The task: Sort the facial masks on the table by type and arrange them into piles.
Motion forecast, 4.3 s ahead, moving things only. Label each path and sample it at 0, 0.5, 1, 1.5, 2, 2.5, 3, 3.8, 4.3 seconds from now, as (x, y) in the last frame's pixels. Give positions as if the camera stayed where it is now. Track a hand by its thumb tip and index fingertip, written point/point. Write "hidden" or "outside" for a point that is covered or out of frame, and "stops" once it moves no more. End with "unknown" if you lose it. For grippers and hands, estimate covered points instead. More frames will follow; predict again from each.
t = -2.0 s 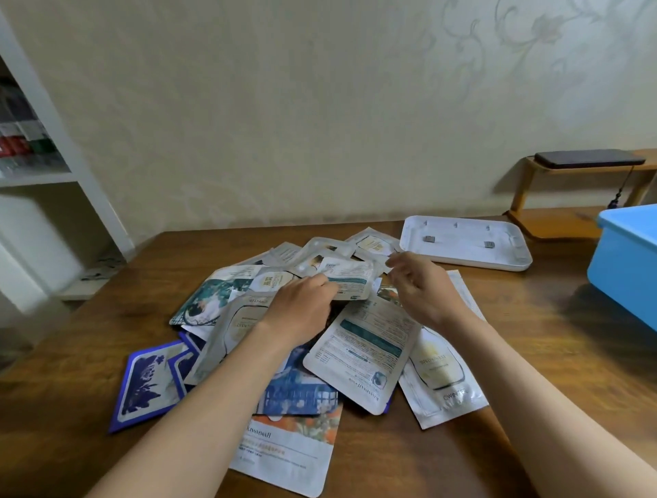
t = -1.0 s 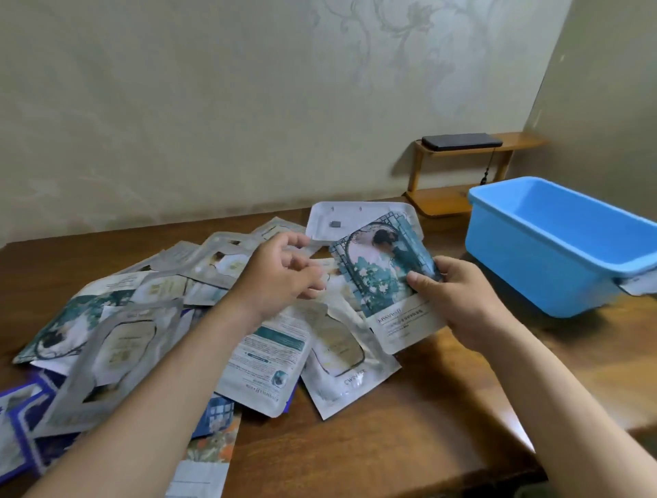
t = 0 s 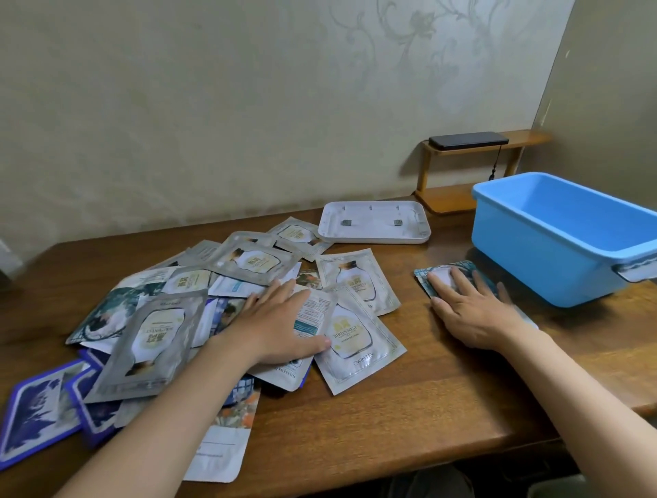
teal illustrated mask packet: (467, 293) (487, 324) (487, 324) (487, 324) (487, 324) (487, 324) hidden hidden hidden
teal illustrated mask packet: (303, 334) (297, 311) (295, 311) (338, 270) (405, 302) (457, 302) (483, 297) (479, 300) (479, 300)
silver mask packet with bottle print: (352, 337) (352, 337) (352, 337) (352, 337) (352, 337) (352, 337) (352, 337) (380, 307) (357, 279)
silver mask packet with bottle print: (357, 281) (357, 281) (357, 281) (357, 281) (357, 281) (357, 281) (357, 281) (357, 281) (341, 290)
left hand: (331, 341)/(308, 284) (306, 335)/(296, 330) (295, 269)/(297, 274) (308, 278)/(304, 262) (372, 267)/(372, 251) (331, 298)/(337, 300) (322, 320)/(308, 283) (314, 320)/(311, 300) (314, 320)/(311, 301)
right hand: (432, 295)/(428, 269) (379, 290)/(370, 277) (323, 288)/(333, 241) (379, 257)/(377, 254) (424, 254)/(424, 267) (483, 267)/(490, 266) (422, 287)/(420, 282) (400, 282)/(401, 284) (376, 270)/(377, 271)

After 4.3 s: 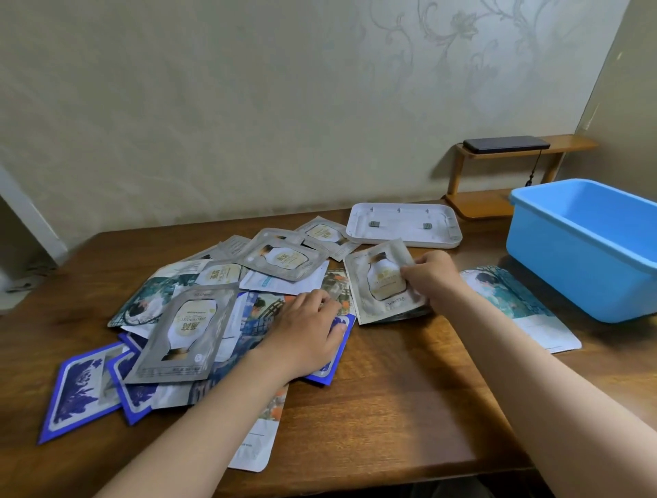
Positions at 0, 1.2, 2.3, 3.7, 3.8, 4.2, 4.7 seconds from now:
silver mask packet with bottle print: (386, 280) (413, 316) (414, 331) (390, 341) stops
silver mask packet with bottle print: (372, 291) (399, 321) (400, 340) hidden hidden hidden hidden
orange illustrated mask packet: (337, 287) (337, 287) (337, 287) (302, 310) (301, 304) (343, 291) (328, 294)
left hand: (342, 319)/(339, 300) (342, 321)/(339, 301) (343, 319)/(339, 297) (295, 349)/(274, 303) (294, 347)/(273, 303) (293, 349)/(275, 307) (290, 315)/(292, 311)
right hand: (406, 273)/(407, 274) (442, 303)/(446, 303) (364, 306)/(389, 286) (309, 308)/(312, 307) (318, 300)/(314, 302) (371, 283)/(363, 274) (363, 296)/(351, 280)

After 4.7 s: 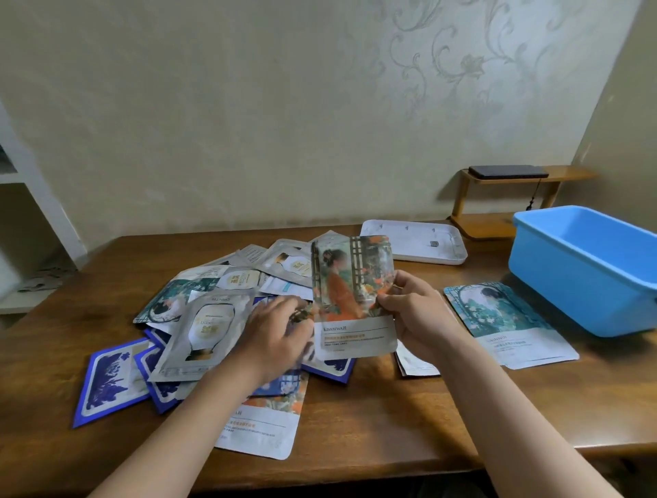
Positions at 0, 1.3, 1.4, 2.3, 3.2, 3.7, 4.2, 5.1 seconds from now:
orange illustrated mask packet: (353, 297) (407, 276) (402, 280) (341, 324) (347, 337) (347, 338) (351, 335) hidden
orange illustrated mask packet: (265, 418) (265, 418) (265, 418) (268, 409) (266, 388) (269, 389) (277, 344) (351, 342)
blue illustrated mask packet: (272, 370) (256, 322) (244, 313) (212, 310) stops
purple-bordered floral mask packet: (331, 365) (320, 341) (315, 337) (272, 301) stops
silver mask packet with bottle print: (205, 333) (205, 333) (187, 318) (158, 309) stops
silver mask packet with bottle print: (291, 263) (291, 263) (270, 250) (244, 246) stops
purple-bordered floral mask packet: (162, 382) (162, 382) (175, 375) (182, 365) stops
left hand: (316, 316)/(314, 314) (349, 308)/(354, 293) (334, 300)/(341, 285) (306, 345)/(310, 329) (311, 484)/(299, 373) (286, 385)/(246, 353) (264, 333)/(265, 329) (331, 329)/(321, 315)
right hand: (381, 302)/(370, 288) (418, 286)/(422, 275) (413, 289)/(416, 280) (341, 332)/(340, 306) (326, 357)/(331, 327) (326, 357)/(331, 325) (330, 353)/(332, 329) (375, 327)/(372, 322)

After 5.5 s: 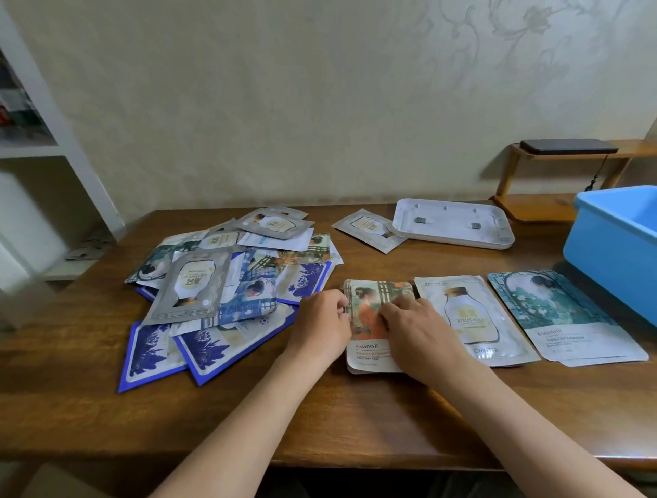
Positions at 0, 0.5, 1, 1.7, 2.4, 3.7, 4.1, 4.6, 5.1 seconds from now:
blue illustrated mask packet: (246, 291) (246, 291) (246, 291) (226, 285) (289, 280) (403, 295) (351, 302) (294, 322) (283, 314)
purple-bordered floral mask packet: (304, 281) (304, 281) (304, 281) (304, 281) (304, 281) (304, 281) (304, 281) (294, 268) (283, 265)
purple-bordered floral mask packet: (228, 340) (228, 340) (228, 340) (228, 340) (228, 340) (228, 340) (202, 344) (196, 318) (187, 313)
purple-bordered floral mask packet: (152, 353) (152, 353) (152, 353) (152, 353) (152, 353) (152, 353) (152, 353) (151, 340) (136, 330)
left hand: (343, 309)/(345, 300) (343, 309)/(346, 301) (273, 299)/(276, 288) (239, 313)/(236, 303) (279, 318)/(262, 266) (369, 301)/(371, 287) (312, 318)/(307, 286) (284, 286)/(291, 272) (270, 278)/(281, 266)
right hand: (387, 320)/(380, 312) (371, 332)/(360, 299) (332, 305)/(326, 302) (254, 295)/(263, 301) (330, 241)/(319, 240) (403, 277)/(404, 268) (363, 285)/(365, 277) (312, 310)/(335, 270) (271, 322)/(282, 290)

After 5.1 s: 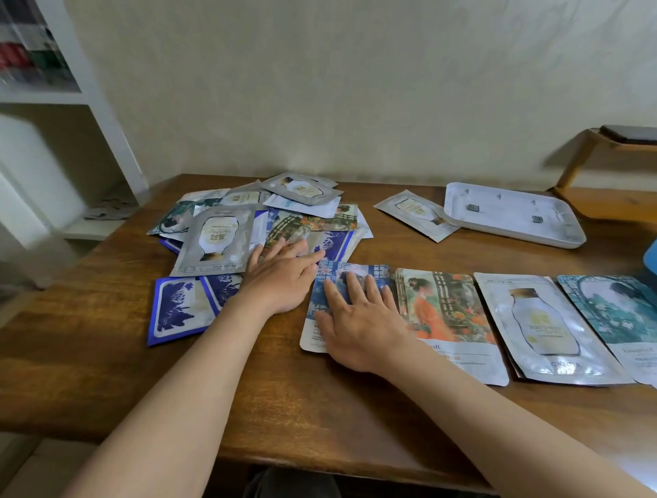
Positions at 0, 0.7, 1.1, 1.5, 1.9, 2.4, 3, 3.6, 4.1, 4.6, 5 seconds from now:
blue illustrated mask packet: (347, 306) (342, 323) (354, 322) stops
purple-bordered floral mask packet: (328, 245) (328, 245) (322, 248) (319, 242) (315, 253) (267, 280) (242, 280) (268, 290) (254, 319) (257, 344) (256, 360)
purple-bordered floral mask packet: (226, 290) (226, 290) (226, 290) (226, 290) (226, 290) hidden hidden hidden hidden (268, 273) (271, 271)
purple-bordered floral mask packet: (181, 308) (181, 308) (181, 308) (181, 308) (181, 308) (181, 308) (181, 308) (181, 308) (170, 304) (158, 299) (161, 291)
left hand: (314, 259)/(324, 247) (310, 262)/(319, 245) (316, 264)/(311, 252) (317, 267)/(306, 235) (296, 258)/(280, 244) (225, 264)/(250, 263) (226, 278)/(262, 288) (229, 280)/(252, 282) (223, 326)/(213, 291) (233, 291)/(255, 275) (247, 274)/(265, 264)
right hand: (318, 309)/(328, 274) (313, 320)/(324, 291) (346, 239)/(345, 234) (322, 234)/(328, 235) (300, 267)/(293, 271) (242, 317)/(241, 321) (224, 350)/(221, 334) (243, 324)/(252, 283) (275, 315)/(287, 276) (215, 378)/(229, 324) (207, 401)/(223, 342)

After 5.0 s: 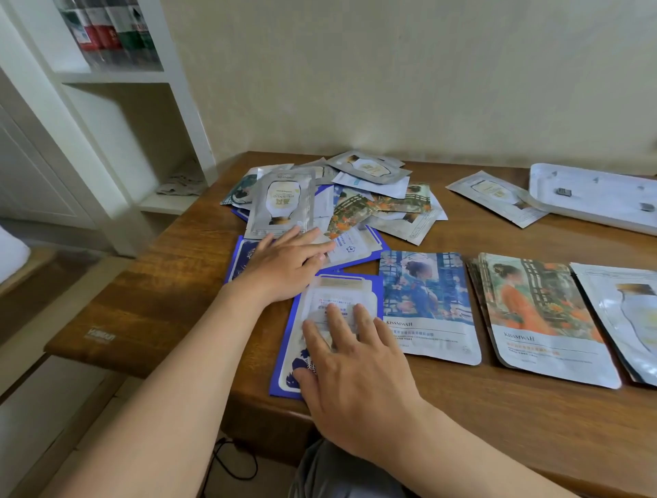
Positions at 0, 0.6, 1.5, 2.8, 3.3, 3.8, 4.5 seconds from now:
purple-bordered floral mask packet: (328, 334) (319, 335) (329, 290) (332, 303) stops
silver mask packet with bottle print: (281, 203) (281, 203) (281, 203) (281, 203) (272, 183) (297, 174) (307, 162)
silver mask packet with bottle print: (368, 166) (368, 166) (368, 166) (368, 166) (365, 163) (355, 166) (345, 174)
purple-bordered floral mask packet: (349, 247) (331, 231) (320, 217) stops
purple-bordered floral mask packet: (244, 260) (236, 243) (247, 237) stops
left hand: (320, 249)/(336, 241) (309, 233)/(321, 225) (320, 243)/(320, 223) (311, 228)/(310, 208) (271, 186)/(241, 177) (289, 187)/(267, 186) (307, 175)/(297, 177)
right hand: (295, 366)/(305, 312) (282, 361)/(293, 314) (297, 304)/(309, 266) (325, 246)/(328, 236) (331, 188)/(356, 159) (332, 190)/(341, 171) (347, 186)/(338, 180)

